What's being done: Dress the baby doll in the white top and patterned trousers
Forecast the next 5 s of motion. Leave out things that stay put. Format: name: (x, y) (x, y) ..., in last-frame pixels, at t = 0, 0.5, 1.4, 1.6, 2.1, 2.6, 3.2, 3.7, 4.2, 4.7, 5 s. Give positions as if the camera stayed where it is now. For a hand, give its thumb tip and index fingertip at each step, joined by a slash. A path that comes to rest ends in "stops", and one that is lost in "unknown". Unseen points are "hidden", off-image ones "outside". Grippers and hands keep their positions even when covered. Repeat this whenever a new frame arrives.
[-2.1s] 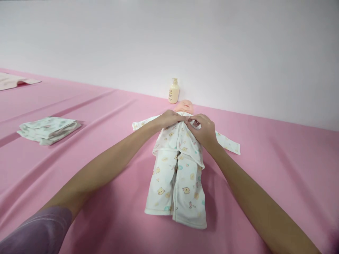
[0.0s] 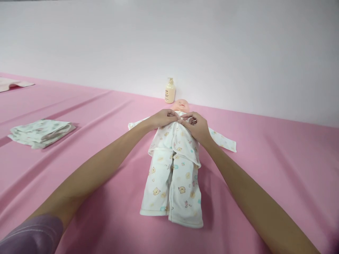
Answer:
left hand: (181, 120)/(178, 120) (180, 112)/(181, 112) (180, 112)/(182, 112) (179, 112)/(181, 112) (180, 112)/(181, 112) (183, 112)/(180, 112) (182, 114)/(180, 114) (180, 115)/(181, 113) (181, 112)/(181, 112) stops
right hand: (179, 120)/(182, 118) (183, 113)/(184, 113) (182, 110)/(183, 112) (181, 111)/(181, 113) (181, 111)/(181, 114) (181, 111)/(181, 113) (182, 113)/(181, 113) (183, 114)/(184, 113) (183, 111)/(183, 113) stops

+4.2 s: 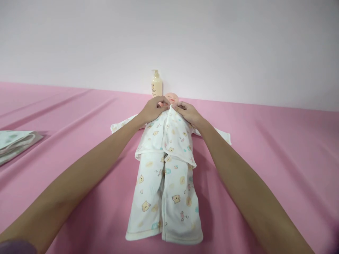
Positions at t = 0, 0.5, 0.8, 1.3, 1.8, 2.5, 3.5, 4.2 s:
left hand: (169, 106)/(169, 106) (169, 106)/(170, 106) (169, 106)/(168, 106) (172, 108)/(169, 109) (169, 107)/(166, 108) (171, 108)/(168, 109) (170, 108)/(168, 107) (153, 126)/(152, 120)
right hand: (171, 105)/(172, 107) (171, 105)/(169, 106) (171, 104)/(170, 107) (171, 106)/(170, 108) (171, 106)/(171, 108) (170, 105)/(171, 108) (172, 108)/(175, 106) (178, 138)/(177, 133)

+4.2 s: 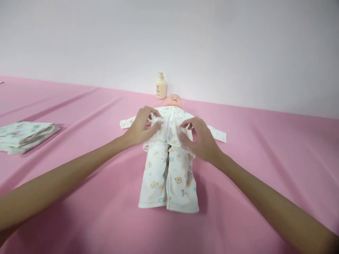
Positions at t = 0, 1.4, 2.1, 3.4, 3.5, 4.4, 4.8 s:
left hand: (160, 122)/(160, 117) (144, 146)/(133, 152) (145, 147)/(144, 138) (138, 129)/(140, 129) (134, 124)/(135, 119) (127, 126)/(130, 121) (121, 123)/(127, 122)
right hand: (181, 133)/(181, 129) (197, 157)/(208, 164) (195, 157)/(198, 155) (196, 132)/(193, 131) (206, 126)/(205, 118) (215, 134)/(213, 128) (219, 133)/(214, 128)

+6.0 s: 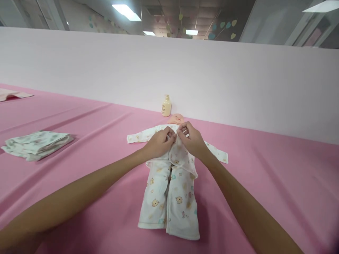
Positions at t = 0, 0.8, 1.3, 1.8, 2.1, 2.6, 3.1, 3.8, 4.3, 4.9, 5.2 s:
left hand: (175, 135)/(173, 139) (174, 142)/(171, 144) (177, 146)/(171, 146) (175, 146)/(171, 145) (176, 144)/(171, 145) (177, 146)/(170, 146) (177, 147)/(169, 146) (174, 146)/(171, 145) (177, 141)/(172, 142) (179, 133)/(172, 134) (178, 137)/(174, 137)
right hand: (178, 132)/(178, 133) (173, 143)/(176, 146) (175, 143)/(177, 146) (174, 143)/(176, 145) (175, 144)/(179, 146) (174, 144)/(179, 147) (173, 144)/(176, 147) (174, 144)/(176, 143) (180, 132)/(181, 134) (175, 134)/(179, 137) (175, 136)/(177, 134)

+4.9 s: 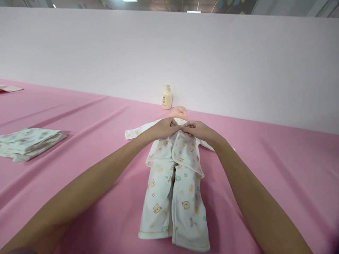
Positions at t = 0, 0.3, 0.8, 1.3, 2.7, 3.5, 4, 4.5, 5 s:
left hand: (184, 128)/(175, 129) (182, 131)/(178, 132) (183, 133)/(178, 131) (181, 130)/(179, 130) (180, 129)/(173, 131) (179, 126)/(176, 129) (186, 123)/(172, 121) (185, 122)/(179, 124) (183, 121)/(181, 119)
right hand: (179, 129)/(183, 132) (178, 131)/(181, 129) (178, 129)/(180, 129) (180, 129)/(181, 130) (180, 129)/(183, 130) (182, 126)/(184, 126) (180, 120)/(182, 121) (180, 121)/(187, 124) (180, 121)/(189, 123)

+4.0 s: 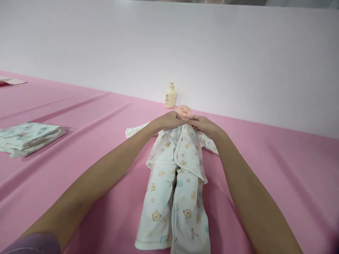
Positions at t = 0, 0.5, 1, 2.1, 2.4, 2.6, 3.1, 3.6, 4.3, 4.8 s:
left hand: (190, 124)/(176, 122) (189, 124)/(182, 125) (187, 122)/(184, 120) (184, 122)/(183, 120) (184, 122)/(183, 120) (186, 122)/(183, 120) (186, 119)/(186, 122) (185, 148)/(179, 139) (170, 159)/(166, 156) (125, 141)/(121, 145)
right hand: (184, 121)/(185, 122) (183, 123)/(190, 125) (183, 122)/(193, 125) (185, 120)/(194, 124) (187, 119)/(188, 121) (187, 118)/(189, 120) (182, 117)/(189, 123) (186, 132)/(196, 131) (185, 159)/(187, 161) (243, 171)/(254, 184)

